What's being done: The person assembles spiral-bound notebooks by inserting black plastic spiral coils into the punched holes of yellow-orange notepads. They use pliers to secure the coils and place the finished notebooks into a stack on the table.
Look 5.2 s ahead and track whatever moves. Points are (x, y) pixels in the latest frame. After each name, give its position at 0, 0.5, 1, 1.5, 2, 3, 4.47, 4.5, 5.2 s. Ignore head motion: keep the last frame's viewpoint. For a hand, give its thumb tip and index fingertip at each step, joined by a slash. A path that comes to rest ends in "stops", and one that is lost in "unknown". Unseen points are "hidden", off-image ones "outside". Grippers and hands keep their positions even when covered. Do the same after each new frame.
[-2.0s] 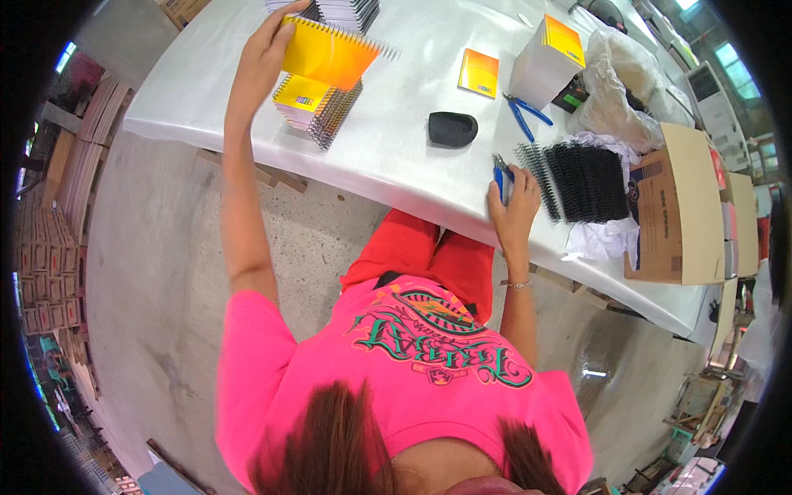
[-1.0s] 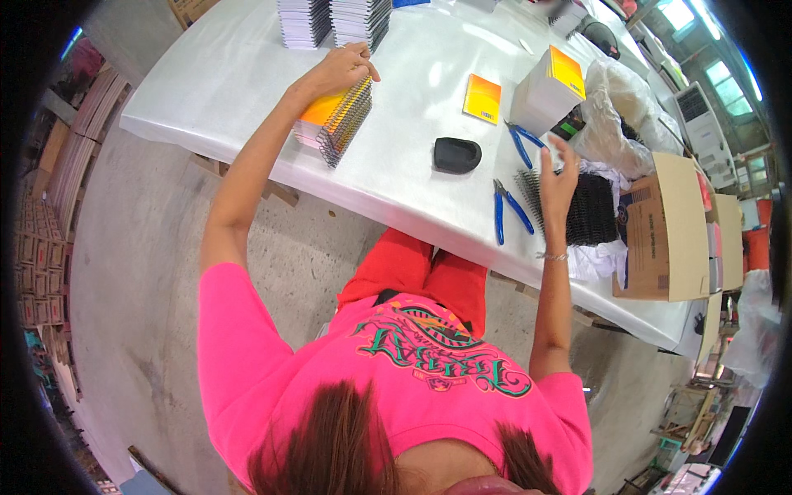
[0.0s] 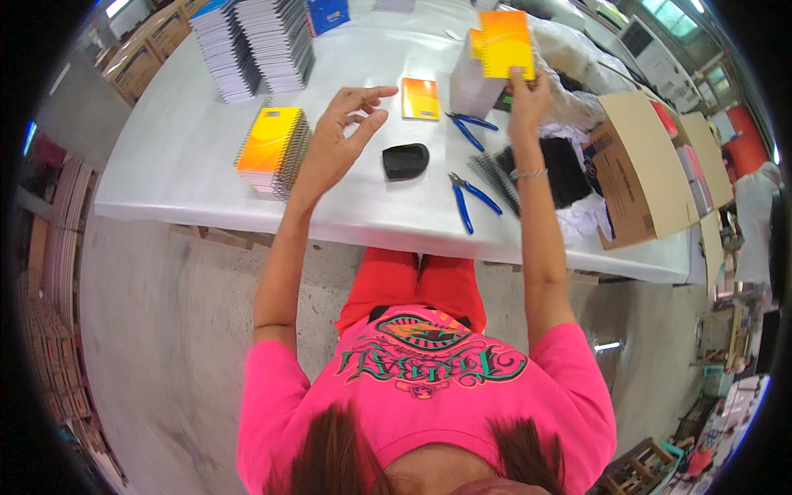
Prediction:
yellow-orange notebook: (506, 45) (412, 175) (381, 206) (381, 208) (383, 205) (383, 199) (370, 194) (371, 194) (377, 193)
black rubber pad: (406, 161) (406, 161) (406, 161) (406, 161) (406, 161) (406, 161) (422, 187) (425, 181) (421, 193)
black spiral coil: hidden hidden (544, 216) (542, 223) (457, 210) (450, 198) (433, 219) (438, 221) (425, 209)
left hand: (384, 115)/(390, 92) (397, 176)/(399, 162) (386, 211)/(395, 195) (430, 214)/(399, 200) (424, 207)/(398, 195) (407, 199)/(394, 185) (388, 204)/(354, 170) (389, 203)/(355, 170) (396, 203)/(351, 145)
right hand: (513, 67)/(516, 70) (510, 204)/(522, 192) (535, 206)/(541, 201) (548, 196)/(548, 192) (445, 215)/(446, 205) (431, 198)/(434, 190) (445, 182)/(446, 189) (444, 183)/(446, 188) (426, 207)/(434, 199)

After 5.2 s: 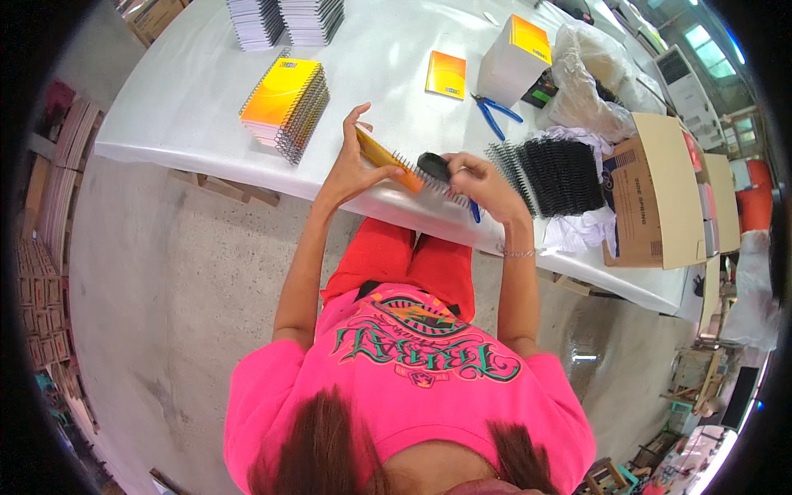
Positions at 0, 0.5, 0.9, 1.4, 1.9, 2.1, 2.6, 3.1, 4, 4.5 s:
yellow-orange notebook: (387, 160) (393, 160) (398, 161) (403, 168) (401, 165) (412, 158) (415, 160) (416, 157) (418, 152) (296, 72)
blue-handled pliers: (475, 208) (475, 208) (475, 208) (475, 208) (475, 208) (475, 208) (498, 172) (404, 186) (407, 199) (477, 165)
black rubber pad: (434, 167) (449, 149) (423, 151) (428, 139) (406, 133) (414, 132) stops
black spiral coil: (436, 184) (433, 180) (427, 177) (422, 178) (414, 166) (417, 148) (424, 148) (422, 142) (423, 138) (275, 53)
left hand: (406, 173)/(368, 106) (407, 174)/(376, 109) (408, 173)/(383, 109) (410, 179)/(391, 113) (409, 176)/(391, 114) (407, 155)/(386, 122) (390, 150)/(383, 146) (383, 155)/(384, 145) (385, 164)/(388, 148) (262, 77)/(251, 69)
right hand: (437, 183)/(446, 176) (437, 162)/(458, 153) (429, 164)/(438, 162) (421, 147)/(435, 147) (407, 149)/(419, 143) (444, 136)/(457, 127) (479, 184)/(506, 165) (397, 207)/(414, 164) (420, 181)/(393, 188) (469, 173)/(480, 152)

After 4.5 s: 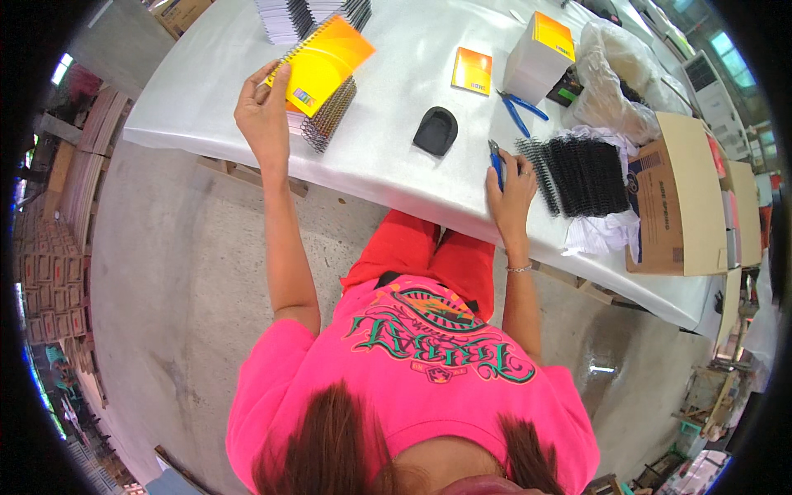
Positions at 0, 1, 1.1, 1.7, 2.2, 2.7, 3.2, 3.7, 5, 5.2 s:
yellow-orange notebook: (321, 66) (303, 81) stops
yellow-orange notebook: (554, 36) (554, 36) (554, 36) (564, 35) (458, 159) (437, 169) (431, 163) stops
black spiral coil: (301, 47) (283, 72) stops
black spiral coil: hidden hidden hidden hidden hidden hidden hidden (583, 216) (494, 183) (492, 182)
left hand: (288, 70)/(278, 62) (271, 90)/(263, 93) (268, 91)/(251, 93) (400, 108)/(385, 81) (426, 154)/(434, 144) (428, 176)/(437, 156) (470, 177)/(445, 155) (467, 179)/(443, 158) stops
right hand: (492, 173)/(503, 151) (528, 118)/(550, 101) (564, 71)/(581, 68) (555, 55)/(562, 55) (592, 189)/(605, 190) (582, 198)/(585, 198) (599, 200)/(601, 199) (589, 198)/(592, 196) (482, 183)/(482, 169) (481, 186)/(481, 171)

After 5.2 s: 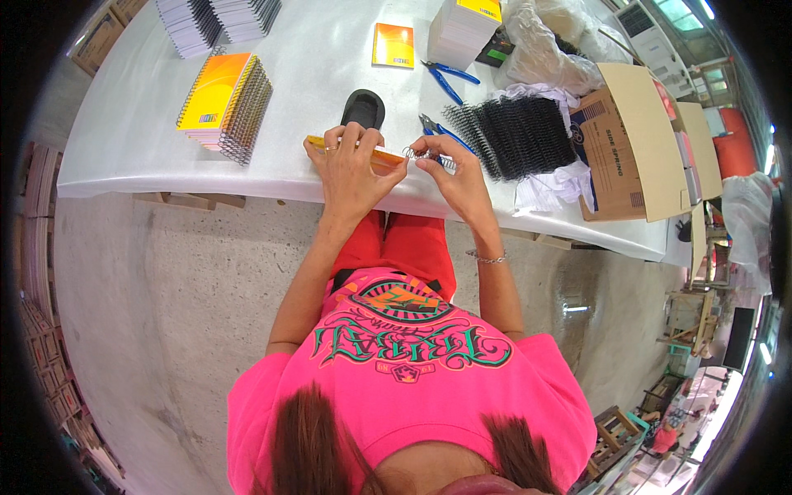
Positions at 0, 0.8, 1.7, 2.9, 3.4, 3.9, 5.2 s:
yellow-orange notebook: (356, 152) (360, 149) (340, 155) (332, 147) (340, 154) (355, 152) (364, 157)
black rubber pad: (363, 110) (363, 110) (363, 110) (370, 121) (384, 146) (407, 139) (357, 130)
black spiral coil: (431, 158) (432, 156) (423, 158) (404, 166) (409, 181) (395, 165) (378, 158)
left hand: (398, 163)/(377, 147) (385, 155)/(366, 122) (360, 159)/(319, 137) (351, 158)/(312, 128) (360, 165)/(321, 129) (370, 165)/(327, 109) (374, 171)/(340, 110)
right hand: (419, 164)/(417, 149) (413, 151)/(415, 146) (386, 161)/(389, 149) (385, 151)/(386, 129) (401, 151)/(418, 152) (409, 150)/(427, 147) (368, 145)/(384, 139)

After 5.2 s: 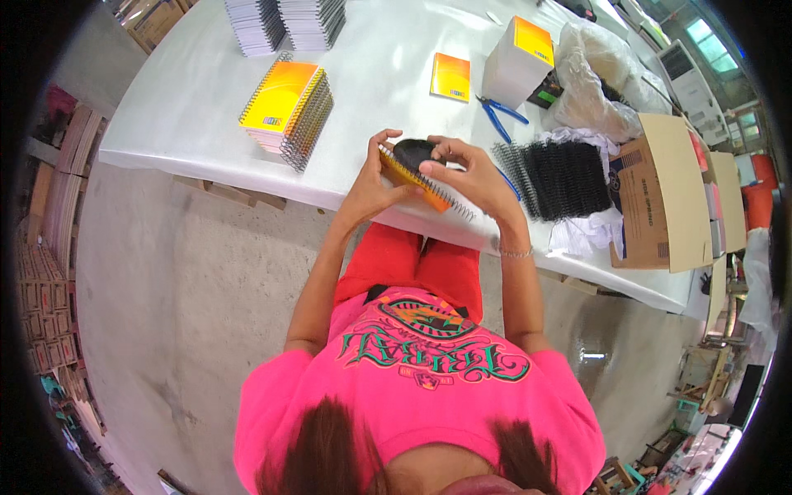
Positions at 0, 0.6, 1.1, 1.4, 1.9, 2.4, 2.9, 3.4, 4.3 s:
yellow-orange notebook: (415, 179) (423, 170) (425, 166) (425, 164) (425, 167) (405, 166) (247, 40) (281, 95) (284, 92)
blue-handled pliers: (502, 183) (484, 172) (409, 199) (399, 197) (398, 199) (439, 189) (479, 172) (481, 173) (489, 175)
black rubber pad: (416, 155) (429, 146) stops
black spiral coil: (428, 183) (431, 160) (432, 154) (432, 154) (432, 154) (412, 145) (234, 20) (299, 88) (303, 99)
left hand: (422, 195)/(397, 132) (398, 164)/(393, 155) (393, 166)/(394, 155) (389, 171)/(393, 156) (388, 174)/(395, 156) (377, 168)/(375, 150) (195, 44)/(208, 23) (312, 45)/(329, 55) (315, 57)/(335, 57)
right hand: (421, 169)/(436, 166) (473, 186)/(497, 157) (403, 221)/(415, 184) (396, 218)/(406, 182) (397, 219)/(404, 184) (438, 201)/(436, 181) (474, 179)/(482, 160) (476, 180)/(485, 162) (570, 74)/(575, 70)

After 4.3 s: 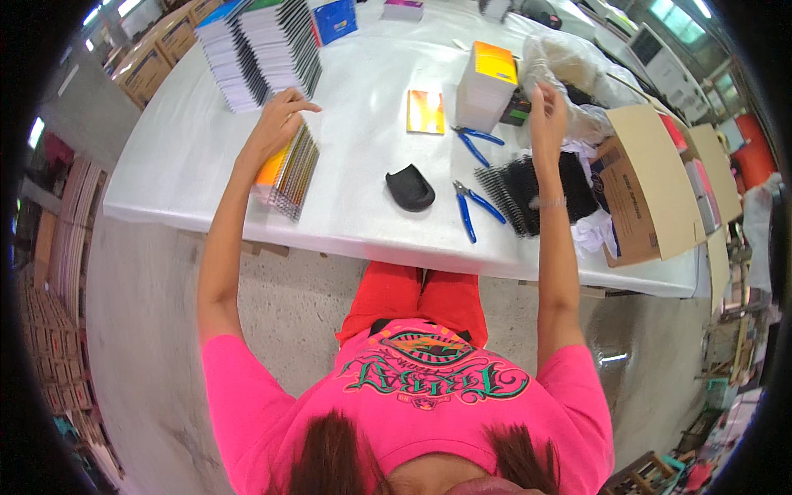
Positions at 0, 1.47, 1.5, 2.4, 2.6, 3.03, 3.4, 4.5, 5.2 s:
yellow-orange notebook: (495, 62) (371, 213) (370, 214) (381, 216) (382, 214) (388, 211) stops
black spiral coil: hidden (543, 240) (542, 242) (544, 236) (501, 226) (447, 216) (446, 214) (447, 216) (454, 211)
left hand: (297, 114)/(315, 112) (363, 215)/(379, 199) (363, 217)/(379, 200) (423, 221)/(391, 202) (421, 219)/(394, 203) (423, 218)/(396, 203) (425, 218)/(397, 203) (423, 217)/(400, 198) (395, 203)/(358, 182)
right hand: (533, 90)/(539, 84) (541, 222)/(550, 219) (541, 222)/(550, 219) (573, 205)/(573, 195) (501, 203)/(500, 193) (433, 218)/(438, 208) (431, 216)/(437, 205) (432, 216)/(432, 205) (422, 211)/(424, 204)

